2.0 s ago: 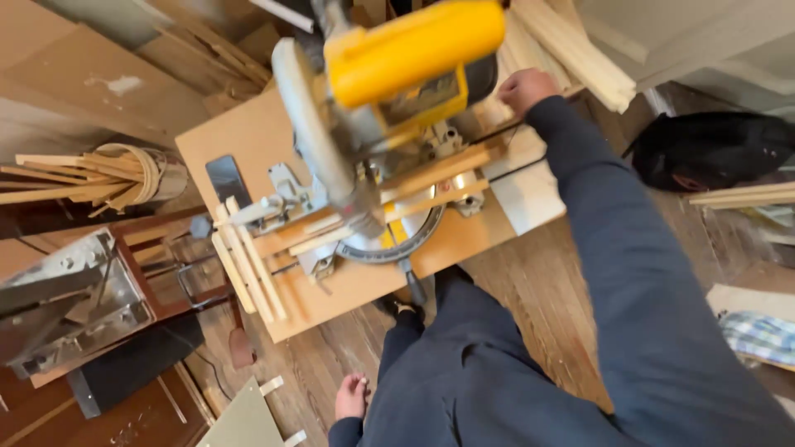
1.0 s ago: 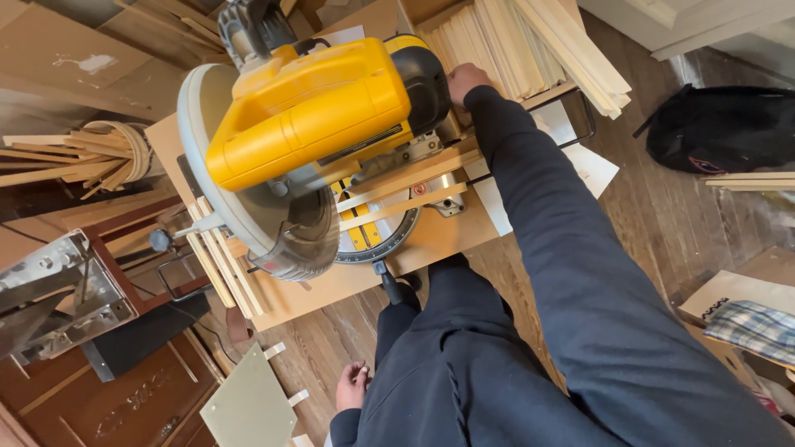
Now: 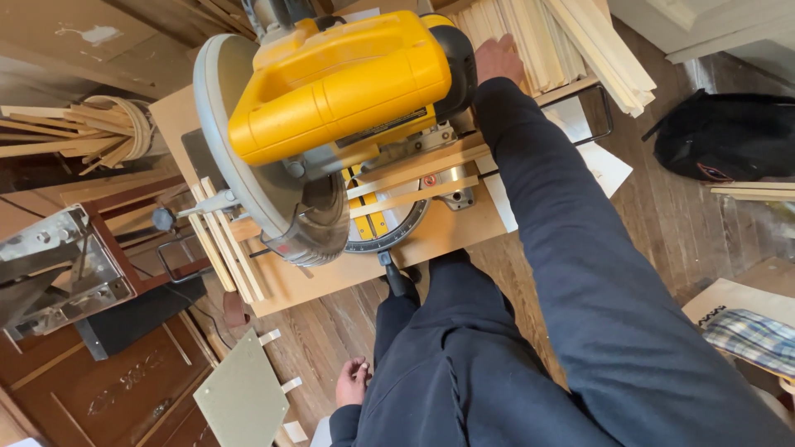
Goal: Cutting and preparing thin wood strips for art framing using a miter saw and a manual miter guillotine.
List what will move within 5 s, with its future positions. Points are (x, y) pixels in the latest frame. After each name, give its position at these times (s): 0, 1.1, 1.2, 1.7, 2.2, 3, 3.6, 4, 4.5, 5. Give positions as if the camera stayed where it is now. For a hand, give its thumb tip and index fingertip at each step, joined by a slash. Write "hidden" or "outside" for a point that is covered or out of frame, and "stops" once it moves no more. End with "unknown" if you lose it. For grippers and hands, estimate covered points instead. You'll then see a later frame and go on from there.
short pale wood strip: hidden hidden hidden (561, 212) (263, 428) outside (76, 416) (38, 403) (10, 414) outside
short pale wood strip: hidden hidden hidden (533, 199) (306, 380) (327, 285) stops
mitered pale wood strip: (211, 252) (211, 252) (211, 252) (211, 252) (211, 252) (211, 252) (207, 244) (177, 289) (38, 419) (24, 420)
left hand: (365, 363)/(364, 359) (367, 368)/(367, 363) (367, 369)/(367, 364) (358, 337)/(361, 331) (251, 424)/(262, 404) outside/(150, 427) (63, 414)/(82, 388) (33, 421)/(46, 397) (5, 419)/(13, 409) outside
right hand: (482, 54)/(495, 50) (483, 56)/(490, 57) (482, 50)/(491, 51) (510, 215)/(502, 217) (307, 382)/(311, 378) (329, 285)/(326, 293) (219, 268)/(238, 261) (187, 304)/(202, 299) (55, 423)/(60, 416) (42, 418)/(37, 412)

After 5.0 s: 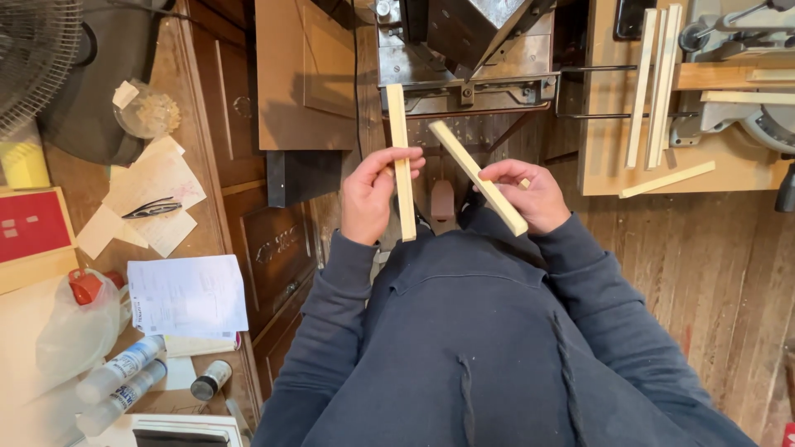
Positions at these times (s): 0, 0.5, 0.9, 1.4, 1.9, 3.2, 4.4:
short pale wood strip: (401, 163) (463, 171) (474, 176) (496, 164) (505, 161) (499, 161) (490, 173)
mitered pale wood strip: (478, 178) (480, 172) (488, 180) (511, 168) (519, 168) (512, 167) (504, 178)
left hand: (394, 166)/(408, 151) (449, 181)/(446, 169) (473, 194)/(473, 177) (495, 183)/(500, 174) (506, 178)/(509, 168) (494, 181)/(497, 169) (489, 191)/(489, 176)
right hand: (493, 184)/(483, 175) (485, 178)/(482, 169) (493, 167)/(493, 159) (521, 124)/(529, 103) (528, 125)/(537, 97) (522, 142)/(521, 132) (517, 142)/(513, 137)

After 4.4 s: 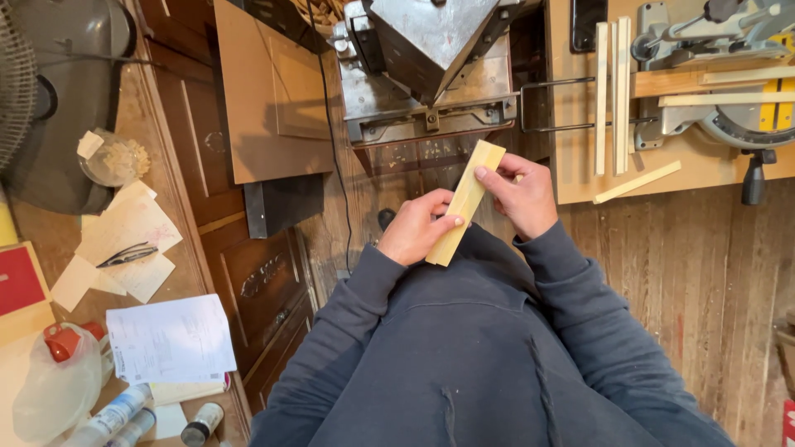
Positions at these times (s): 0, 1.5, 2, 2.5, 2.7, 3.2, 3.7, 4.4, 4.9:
short pale wood strip: (458, 201) (435, 205) (415, 214) (417, 237) (428, 245) (441, 220) (384, 173) (307, 105) (321, 106)
mitered pale wood strip: (472, 206) (445, 204) (425, 212) (417, 244) (430, 251) (442, 225) (384, 182) (308, 113) (322, 112)
left hand: (459, 219)/(458, 203) (438, 200)/(430, 184) (418, 209)/(410, 195) (396, 233)/(386, 202) (433, 263)/(423, 226) (430, 226)/(424, 228) (373, 177)/(371, 180) (308, 110)/(305, 113) (317, 116)/(314, 115)
right hand: (481, 169)/(478, 163) (429, 215)/(442, 200) (410, 230)/(425, 212) (448, 237)/(455, 232) (452, 236)/(456, 225) (498, 221)/(496, 175) (481, 182)/(485, 178) (347, 90)/(340, 84) (330, 112)/(334, 93)

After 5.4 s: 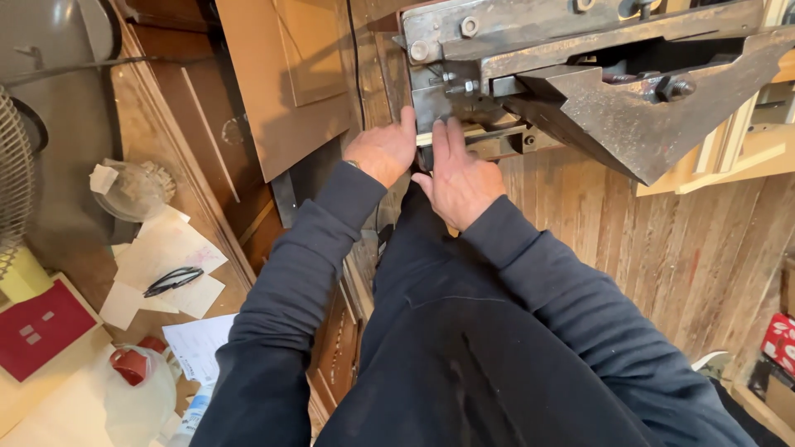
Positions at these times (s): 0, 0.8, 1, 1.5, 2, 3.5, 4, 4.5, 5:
left hand: (405, 138)/(400, 126) (363, 155)/(349, 138) (368, 151)/(360, 142) (377, 146)/(368, 136) (366, 143)/(361, 135) (423, 145)/(445, 129) (421, 145)/(446, 127) (412, 149)/(436, 131) (383, 152)/(400, 137)
right hand: (416, 180)/(442, 123) (442, 183)/(449, 131) (446, 179)/(452, 133) (448, 182)/(450, 139) (442, 186)/(450, 132) (437, 180)/(456, 119) (436, 181)/(458, 118) (437, 183)/(455, 119) (448, 182)/(464, 119)

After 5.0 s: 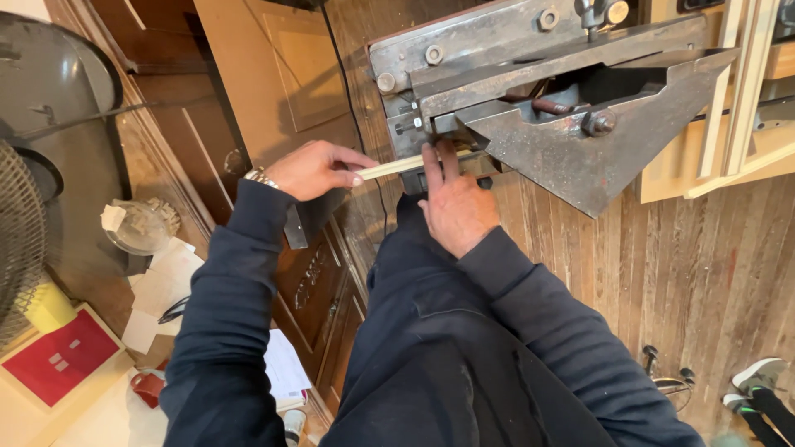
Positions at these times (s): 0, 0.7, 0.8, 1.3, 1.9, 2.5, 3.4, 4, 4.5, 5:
short pale wood strip: (400, 164) (411, 160) (411, 158) (414, 156) (415, 158) (417, 158) (422, 158) (422, 159) (413, 151) (294, 184)
mitered pale wood strip: (401, 170) (407, 169) (406, 166) (411, 163) (412, 164) (413, 165) (419, 163) (419, 166) (414, 157) (321, 181)
left hand: (356, 183)/(373, 166) (371, 174)/(389, 158) (372, 175)/(389, 159) (373, 174)/(392, 157) (371, 174)/(393, 156) (374, 175)/(395, 158) (381, 173)/(403, 155) (381, 172)/(401, 154) (369, 172)/(387, 158) (273, 233)/(305, 213)
right hand: (423, 208)/(432, 146) (435, 197)/(448, 140) (436, 197)/(447, 147) (435, 198)/(448, 140) (436, 197)/(446, 141) (442, 197)/(450, 141) (445, 194)/(458, 140) (444, 194)/(457, 138) (452, 183)/(450, 144) (446, 179)/(440, 160)

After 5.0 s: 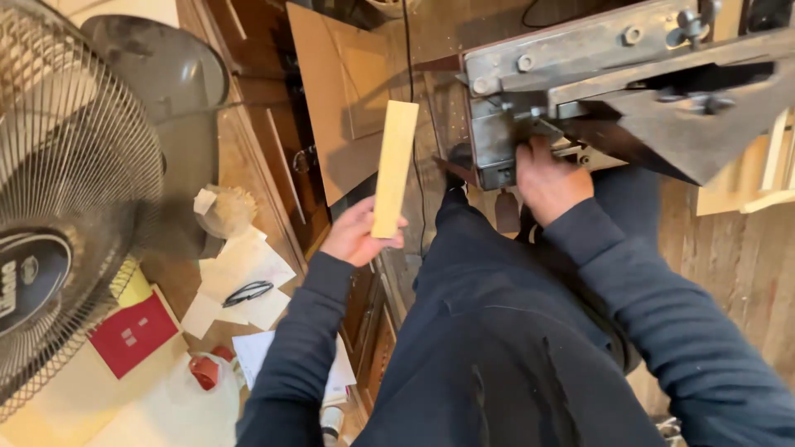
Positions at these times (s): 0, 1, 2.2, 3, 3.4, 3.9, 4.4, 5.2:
short pale wood strip: (388, 169) (711, 224) (703, 218) (782, 206) (707, 230) (656, 269) (634, 265) (618, 241)
short pale wood strip: outside outside outside outside (708, 232) (670, 260) (649, 256) (631, 230)
mitered pale wood strip: (401, 171) (705, 211) (742, 102) stops
left hand: (367, 212)/(392, 197) (658, 259)/(673, 241) (689, 267)/(689, 254) (733, 259)/(733, 243) (655, 253)/(659, 244) (650, 249)/(654, 217) (619, 230)/(610, 209) (610, 224)/(596, 209)
right hand: (531, 170)/(527, 152) (727, 232)/(710, 225) (783, 181)/(789, 197) (774, 227)/(758, 226) (759, 266)/(745, 258) (663, 268)/(657, 255) (645, 262)/(634, 255) (627, 265)/(654, 249)

